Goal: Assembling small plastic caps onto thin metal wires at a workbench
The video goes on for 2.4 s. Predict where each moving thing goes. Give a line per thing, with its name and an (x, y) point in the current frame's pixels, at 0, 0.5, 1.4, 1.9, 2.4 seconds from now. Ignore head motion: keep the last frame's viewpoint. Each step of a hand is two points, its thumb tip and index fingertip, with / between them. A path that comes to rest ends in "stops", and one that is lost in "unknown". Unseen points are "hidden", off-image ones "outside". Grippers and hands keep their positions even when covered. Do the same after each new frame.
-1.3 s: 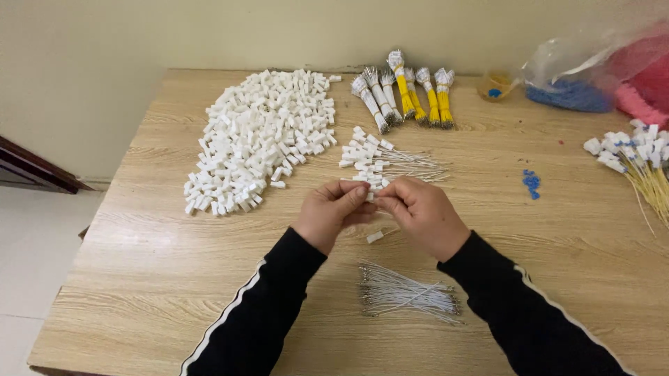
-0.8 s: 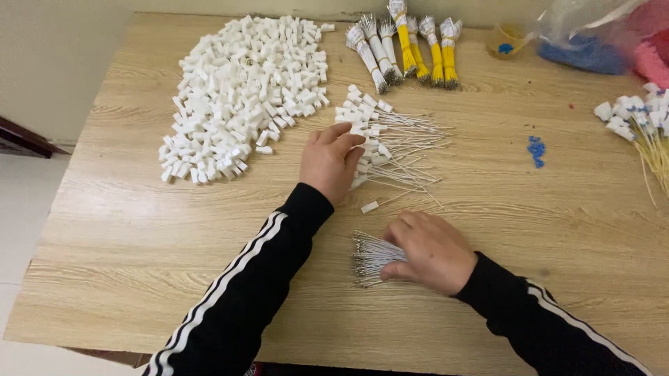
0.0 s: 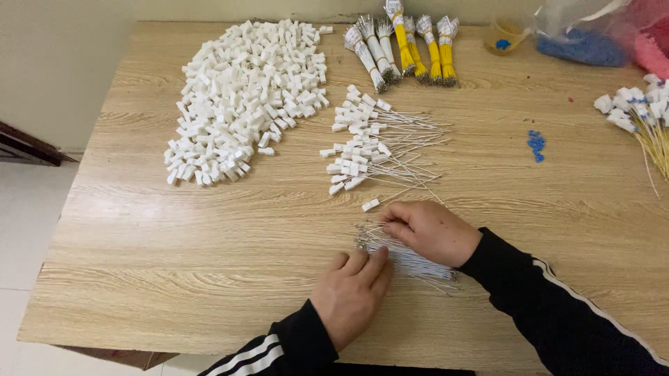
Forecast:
thin white wires with metal tips: (389, 222) (389, 218) (390, 169) (402, 167) (391, 182)
small white plastic cap: hidden hidden hidden (345, 174) (358, 184)
left hand: (379, 280)/(388, 262) (384, 282)/(382, 279) (280, 161)/(271, 161) (343, 184)/(345, 165) (348, 190)/(356, 177)
right hand: (385, 227)/(381, 229) (383, 222)/(384, 224) (384, 175)/(378, 175) (387, 173)/(385, 170) (380, 188)/(381, 186)

